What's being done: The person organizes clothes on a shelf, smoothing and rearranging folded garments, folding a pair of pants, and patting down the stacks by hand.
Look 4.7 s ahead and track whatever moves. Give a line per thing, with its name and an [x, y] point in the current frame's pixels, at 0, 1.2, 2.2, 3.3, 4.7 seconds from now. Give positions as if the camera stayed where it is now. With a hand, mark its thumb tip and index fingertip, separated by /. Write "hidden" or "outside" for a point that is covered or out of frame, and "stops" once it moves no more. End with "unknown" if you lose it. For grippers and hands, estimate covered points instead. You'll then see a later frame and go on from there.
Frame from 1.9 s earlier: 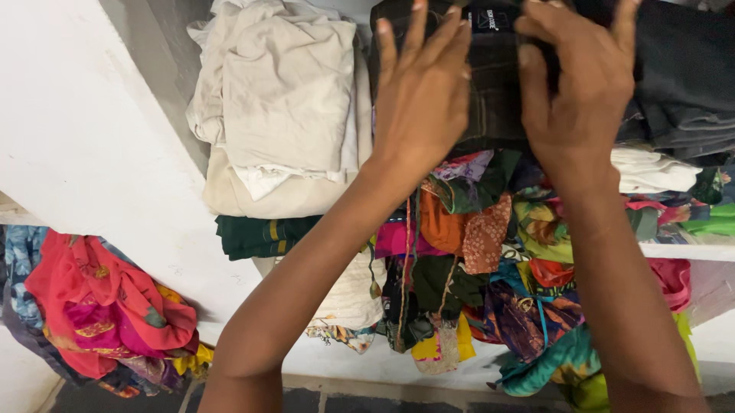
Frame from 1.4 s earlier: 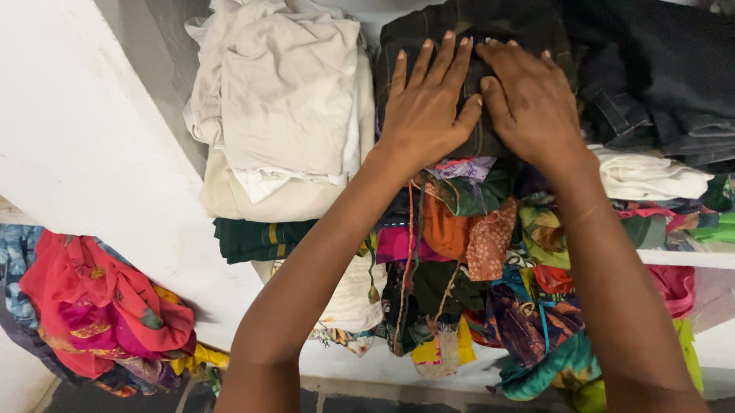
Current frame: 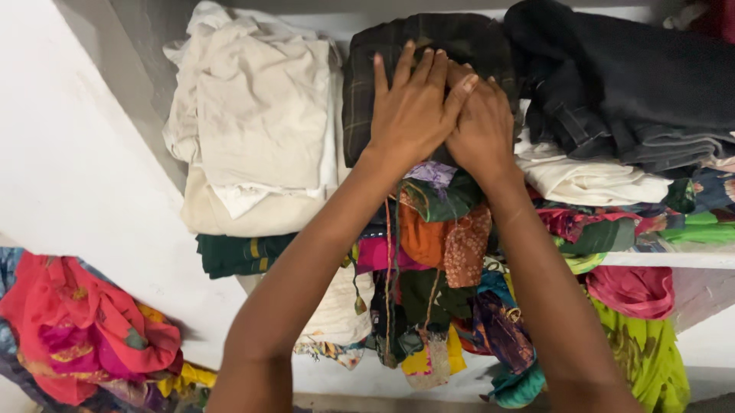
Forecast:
dark plaid shirt: [431, 92] [430, 98] [428, 92] [431, 69] [436, 95]
orange patterned cloth: [446, 241] [418, 238] [436, 225] [428, 202] [423, 211]
left hand: [463, 82]/[438, 57] [436, 172]/[464, 98] [428, 145]/[458, 67] [405, 136]/[436, 40] [418, 136]/[442, 96]
right hand: [442, 91]/[444, 65] [417, 267]/[423, 214] [423, 269]/[425, 244] [437, 240]/[442, 221] [384, 249]/[409, 200]

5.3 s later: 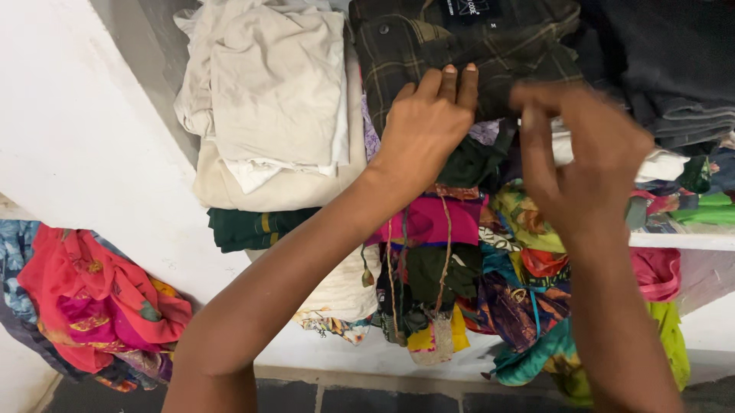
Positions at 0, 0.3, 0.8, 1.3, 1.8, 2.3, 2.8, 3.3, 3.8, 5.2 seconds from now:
dark plaid shirt: [462, 55] [457, 59] [453, 68] [455, 70] [448, 67] [453, 64] [453, 68] [445, 62] [419, 57] [440, 66]
crumpled white garment: [266, 89] [266, 89] [266, 89] [266, 89] [266, 89] [266, 89] [266, 89] [229, 82] [202, 89] [118, 91]
left hand: [446, 111]/[464, 65] [428, 105]/[452, 63] [457, 87]/[450, 28] [440, 82]/[437, 25] [438, 76]/[436, 32] [437, 75]/[427, 33] [435, 69]/[417, 31] [366, 105]/[319, 36] [331, 155]/[302, 50] [311, 149]/[241, 46]
right hand: [522, 116]/[513, 100] [463, 55]/[464, 24] [463, 81]/[464, 34] [464, 36]/[466, 19] [460, 47]/[458, 31] [433, 32]/outside [441, 40]/[438, 5] [442, 30]/outside [409, 26]/outside [259, 70]/[233, 45]

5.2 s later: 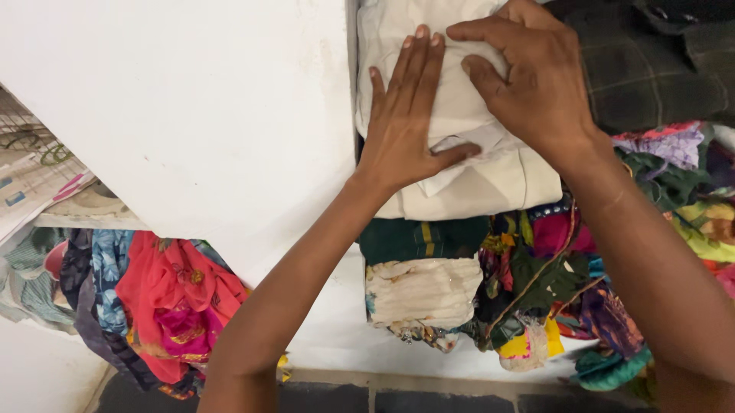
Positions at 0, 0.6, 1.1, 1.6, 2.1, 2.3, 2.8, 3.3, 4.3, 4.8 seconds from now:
crumpled white garment: [442, 86] [450, 70] [450, 52] [448, 72] [446, 79] [445, 81] [447, 81] [443, 86] [449, 83] [450, 82]
left hand: [480, 155]/[436, 41] [482, 174]/[464, 72] [431, 97]/[489, 22] [448, 149]/[458, 80] [473, 67]/[450, 15] [465, 72]/[429, 21] [466, 101]/[425, 42] [470, 111]/[420, 46] [485, 71]/[440, 22] [478, 73]/[430, 28]
right hand: [471, 68]/[457, 38] [479, 74]/outside [499, 34]/outside [438, 63]/[441, 16] [430, 80]/[436, 26] [438, 72]/[435, 25] [435, 56]/[449, 15] [438, 68]/[448, 21] [450, 77]/[445, 40] [454, 63]/[452, 23]

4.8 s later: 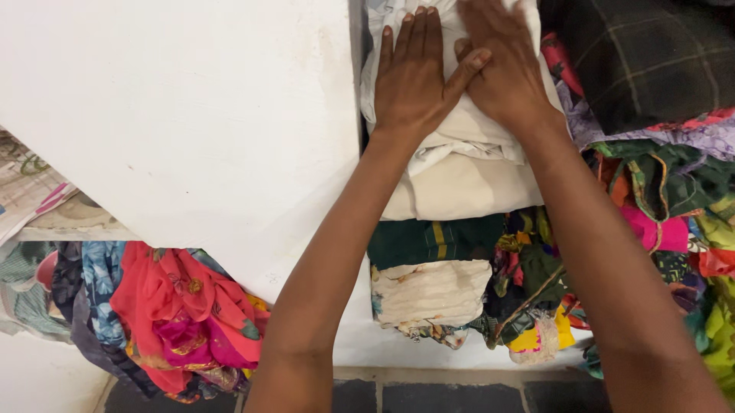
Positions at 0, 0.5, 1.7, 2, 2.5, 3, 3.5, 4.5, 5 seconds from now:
crumpled white garment: [454, 71] [453, 75] [452, 68] [451, 73] [459, 68] [467, 32] [457, 73] [469, 18] [464, 44]
cream folded pants: [465, 188] [465, 188] [465, 188] [465, 188] [465, 188] [477, 153] [457, 183] [469, 108] [448, 130]
left hand: [483, 59]/[428, 11] [441, 56]/[425, 17] [433, 63]/[419, 14] [424, 66]/[426, 23] [453, 149]/[431, 82] [419, 137]/[430, 138] [443, 207]/[442, 185] [428, 121]/[431, 92] [421, 146]/[429, 127]
right hand: [457, 50]/[453, 5] [460, 42]/[471, 28] [453, 98]/[471, 36] [457, 172]/[462, 104] [467, 132]/[455, 82] [510, 61]/outside [489, 135]/[461, 98] [481, 99]/[479, 17] [480, 132]/[478, 44]

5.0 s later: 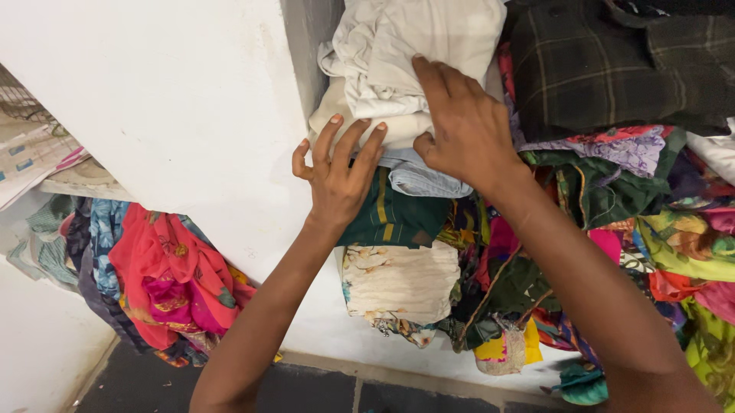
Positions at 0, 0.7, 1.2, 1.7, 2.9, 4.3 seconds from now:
crumpled white garment: [411, 55] [407, 66] [405, 40] [409, 32] [418, 25] [406, 60]
cream folded pants: [390, 128] [390, 156] [403, 134] [410, 126] [395, 108] [374, 217]
left hand: [377, 143]/[380, 125] [372, 153]/[382, 148] [377, 156]/[383, 157] [386, 141]/[405, 109] [352, 131]/[363, 98] [315, 241]/[328, 243]
right hand: [427, 135]/[422, 55] [417, 147]/[388, 66] [443, 73]/[425, 14] [453, 56]/outside [466, 29]/[482, 6] [436, 97]/[418, 43]

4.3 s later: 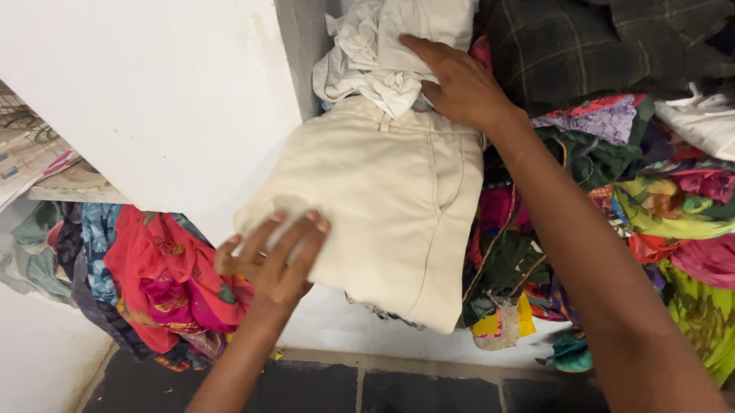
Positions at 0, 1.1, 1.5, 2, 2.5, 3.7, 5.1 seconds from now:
cream folded pants: [373, 206] [311, 202] [327, 213] [497, 319] [646, 380] outside outside
left hand: [316, 234]/[329, 235] [260, 241]/[263, 206] [298, 247]/[297, 197] [465, 335]/[499, 280] [622, 384]/[707, 359] [695, 304]/[676, 236] outside
right hand: [422, 87]/[402, 35] [386, 232]/[362, 216] [377, 290]/[361, 252] [513, 310]/[569, 209] [626, 327]/[667, 257] outside outside

